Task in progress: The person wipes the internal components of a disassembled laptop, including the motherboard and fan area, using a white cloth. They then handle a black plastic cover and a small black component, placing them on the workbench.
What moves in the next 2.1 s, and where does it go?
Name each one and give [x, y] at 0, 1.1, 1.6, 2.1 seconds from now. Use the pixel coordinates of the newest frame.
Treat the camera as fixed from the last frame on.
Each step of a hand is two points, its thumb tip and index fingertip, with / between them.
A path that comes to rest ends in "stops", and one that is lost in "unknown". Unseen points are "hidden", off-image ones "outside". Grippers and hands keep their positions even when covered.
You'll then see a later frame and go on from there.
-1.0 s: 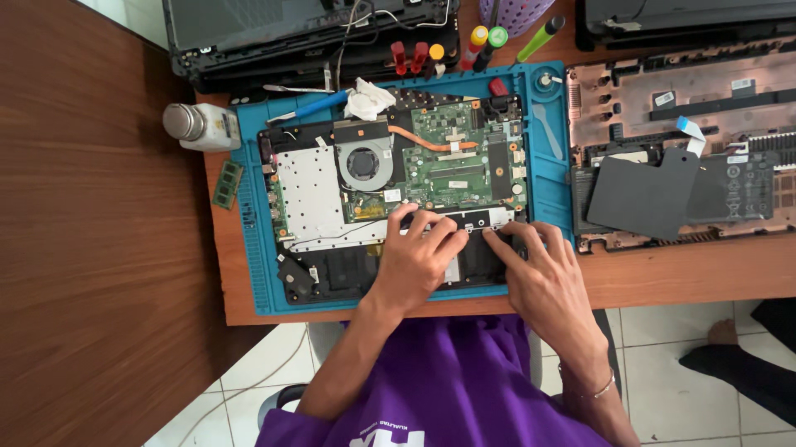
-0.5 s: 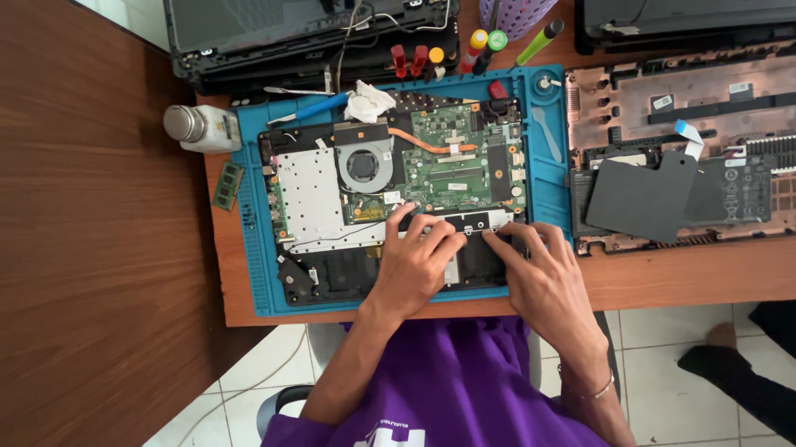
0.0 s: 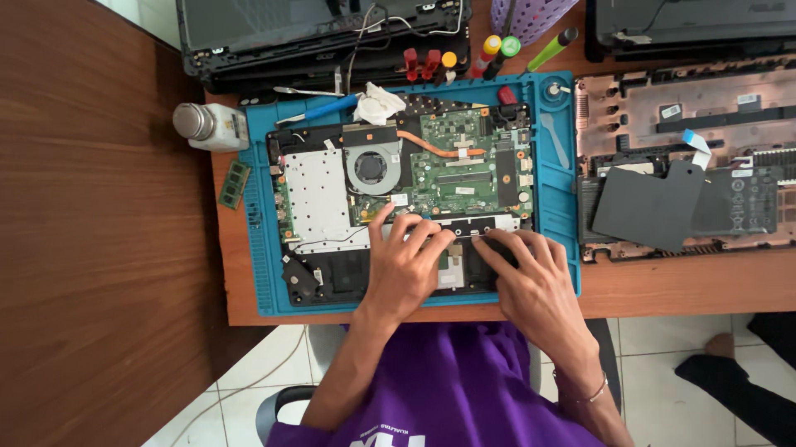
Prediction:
right hand: [508, 277]/[478, 238] [496, 276]/[469, 237] [497, 277]/[471, 239] [490, 274]/[462, 240]

